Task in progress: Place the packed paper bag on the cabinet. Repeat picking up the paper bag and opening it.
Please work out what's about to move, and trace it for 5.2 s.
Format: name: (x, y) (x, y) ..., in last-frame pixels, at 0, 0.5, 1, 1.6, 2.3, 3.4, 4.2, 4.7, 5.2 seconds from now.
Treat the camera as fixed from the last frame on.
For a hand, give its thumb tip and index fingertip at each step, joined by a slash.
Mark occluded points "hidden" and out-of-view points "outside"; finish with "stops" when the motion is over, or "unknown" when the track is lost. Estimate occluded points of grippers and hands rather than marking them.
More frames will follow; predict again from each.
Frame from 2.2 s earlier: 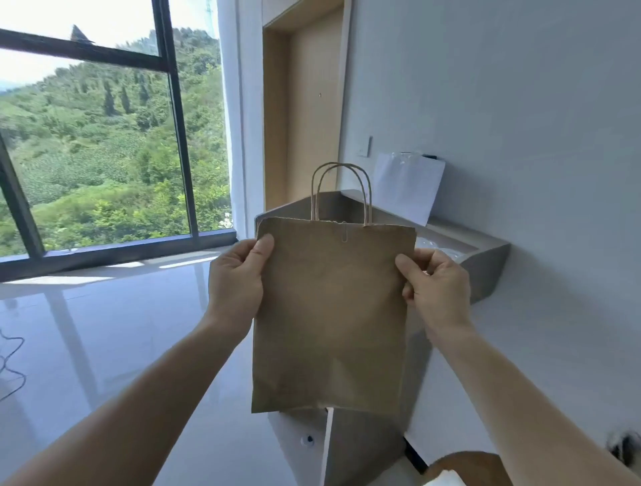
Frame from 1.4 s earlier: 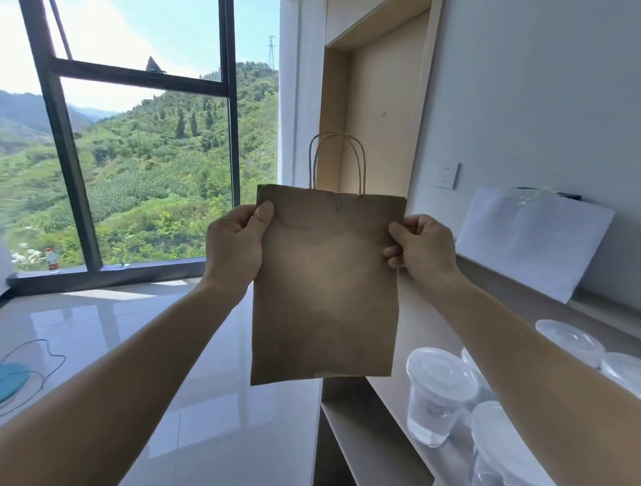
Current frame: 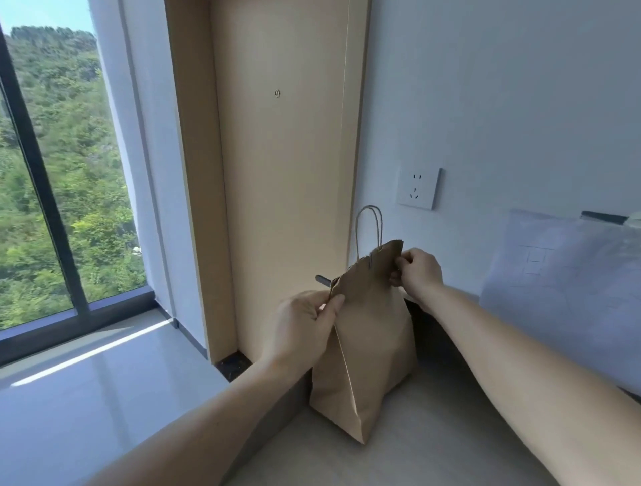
brown paper bag: (366, 341) (371, 339) (379, 330) stops
left hand: (335, 295)/(324, 320) (351, 292)/(340, 314) (364, 290)/(349, 239) (575, 423)/(534, 359) unknown
right hand: (401, 261)/(395, 266) (413, 263)/(405, 266) (419, 272)/(428, 269) (639, 435)/(635, 387) unknown

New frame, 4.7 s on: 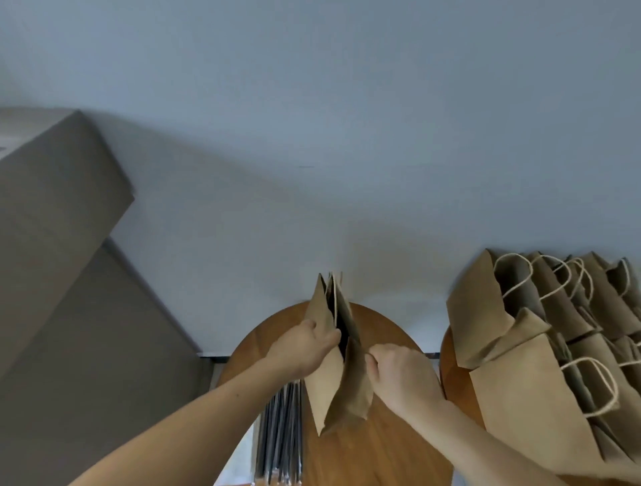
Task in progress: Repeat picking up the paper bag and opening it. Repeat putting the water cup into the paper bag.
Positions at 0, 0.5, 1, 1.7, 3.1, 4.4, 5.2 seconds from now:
brown paper bag: (338, 361) (359, 447) (366, 462) (373, 485) stops
clear lidded water cup: outside outside outside outside outside outside (374, 351)
left hand: (342, 328)/(318, 326) (359, 455)/(355, 474) outside outside/(332, 433) outside outside (337, 383)/(331, 346)
right hand: (367, 354)/(375, 372) outside/(398, 473) (406, 471)/(410, 437) outside/(401, 444) outside unknown

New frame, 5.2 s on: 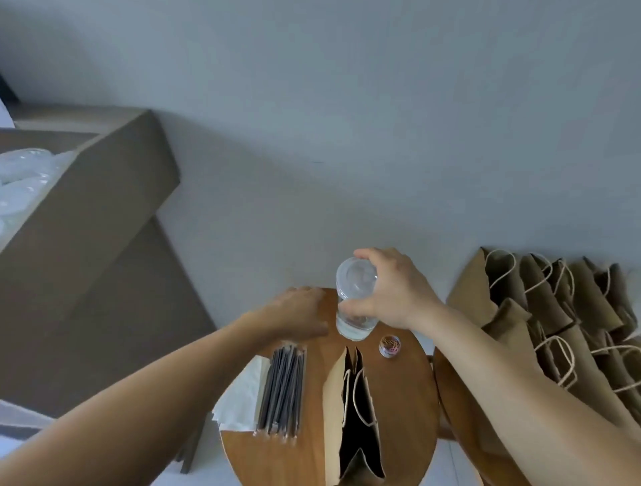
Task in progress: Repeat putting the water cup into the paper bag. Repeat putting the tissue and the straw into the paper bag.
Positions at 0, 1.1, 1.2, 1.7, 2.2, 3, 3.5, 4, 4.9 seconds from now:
brown paper bag: (352, 421) (355, 403) (355, 401) (352, 405) (350, 401) (345, 404) stops
clear lidded water cup: (357, 298) (349, 398) (345, 396) (333, 414) stops
left hand: (328, 327)/(327, 303) (317, 396)/(320, 413) (316, 399)/(319, 413) (314, 403)/(316, 412) (334, 408)/(324, 400) (241, 388)/(243, 374) (212, 390)/(217, 389) (219, 390)/(223, 386) (229, 388)/(231, 386)
right hand: (338, 306)/(354, 251) (342, 424)/(344, 370) (335, 419)/(347, 371) (330, 430)/(335, 388) (335, 398)/(335, 376) (274, 341)/(271, 351) (251, 389)/(258, 396) (257, 390)/(258, 399) (277, 401)/(288, 404)

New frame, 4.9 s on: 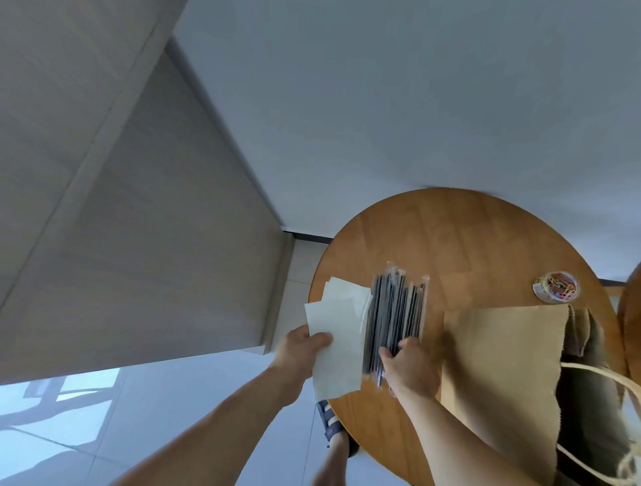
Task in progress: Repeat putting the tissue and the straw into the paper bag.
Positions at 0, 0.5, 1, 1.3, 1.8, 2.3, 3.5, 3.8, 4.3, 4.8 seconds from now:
brown paper bag: (521, 391) (521, 391) (521, 391) (521, 391) (521, 391) (518, 407) (533, 391) (541, 393) (520, 402) (515, 388)
white tissue: (335, 347) (348, 337) (433, 299) (556, 305) outside outside (559, 451) outside outside outside
wrapped black straw: (393, 336) (396, 323) (433, 304) (502, 298) outside outside (516, 401) (526, 390) (544, 412) (566, 438)
left hand: (328, 336)/(330, 332) (336, 323)/(341, 320) (423, 294)/(425, 287) (510, 287)/(498, 264) outside (577, 423)/(520, 383) (480, 403)/(500, 408) (501, 396)/(506, 404) (574, 474)/(543, 419) (503, 452)/(509, 469)
right hand: (383, 343)/(397, 347) (400, 331)/(403, 353) (416, 332)/(423, 357) (493, 341)/(501, 347) outside (637, 302)/(640, 321) (513, 404)/(525, 407) (546, 398)/(534, 383) (622, 393)/(584, 396) outside/(599, 442)

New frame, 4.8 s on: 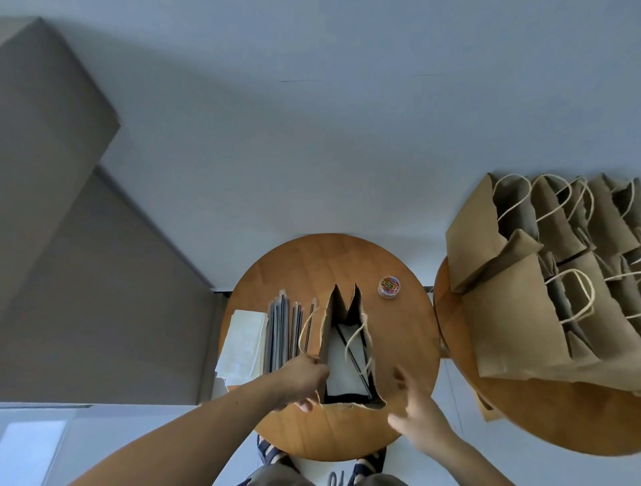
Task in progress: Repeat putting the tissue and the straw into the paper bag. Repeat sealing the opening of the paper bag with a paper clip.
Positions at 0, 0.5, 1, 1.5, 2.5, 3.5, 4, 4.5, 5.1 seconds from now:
brown paper bag: (348, 351) (344, 341) (348, 337) (355, 364) (372, 348) (375, 347) (376, 347) (374, 349) (375, 360)
yellow paper clip: hidden hidden hidden hidden hidden hidden (383, 279) (389, 268) (401, 331)
left hand: (321, 380)/(323, 388) (345, 360)/(343, 373) (358, 375)/(347, 360) (340, 356)/(352, 354) (356, 323)/(357, 333) (355, 325)/(353, 329) (355, 325)/(356, 329) (355, 328)/(349, 340) (359, 335)/(345, 346)
right hand: (384, 411)/(394, 370) (351, 386)/(370, 371) (345, 398)/(348, 380) (374, 348)/(383, 348) (400, 283)/(395, 290) (387, 284)/(388, 287) (386, 280)/(385, 277) (387, 270)/(390, 264) (408, 333)/(403, 328)

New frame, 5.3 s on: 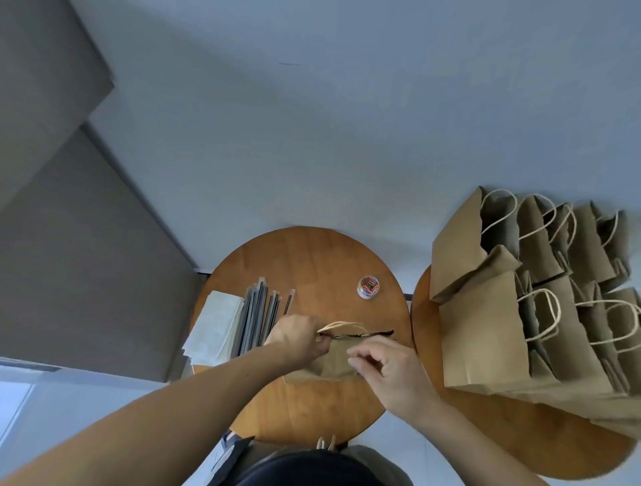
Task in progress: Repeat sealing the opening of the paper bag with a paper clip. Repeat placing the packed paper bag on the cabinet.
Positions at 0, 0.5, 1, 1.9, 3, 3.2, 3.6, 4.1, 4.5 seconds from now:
brown paper bag: (333, 359) (334, 359) (333, 359) (331, 359) (334, 357) (336, 357) (317, 319) (56, 405) outside
yellow paper clip: (349, 353) (343, 325) (336, 319) (336, 334) (337, 337) (341, 336) (315, 276) outside hidden
left hand: (327, 333)/(320, 334) (334, 331)/(332, 329) (331, 325)/(332, 327) (329, 328)/(327, 334) (287, 351)/(285, 347) (288, 346)/(294, 339) (259, 304)/(264, 311) outside unknown
right hand: (353, 361)/(348, 355) (347, 328)/(345, 320) (340, 319)/(338, 315) (334, 331)/(342, 329) (372, 349)/(374, 340) (375, 346)/(377, 348) (366, 285)/(364, 287) (143, 283)/(144, 299) outside

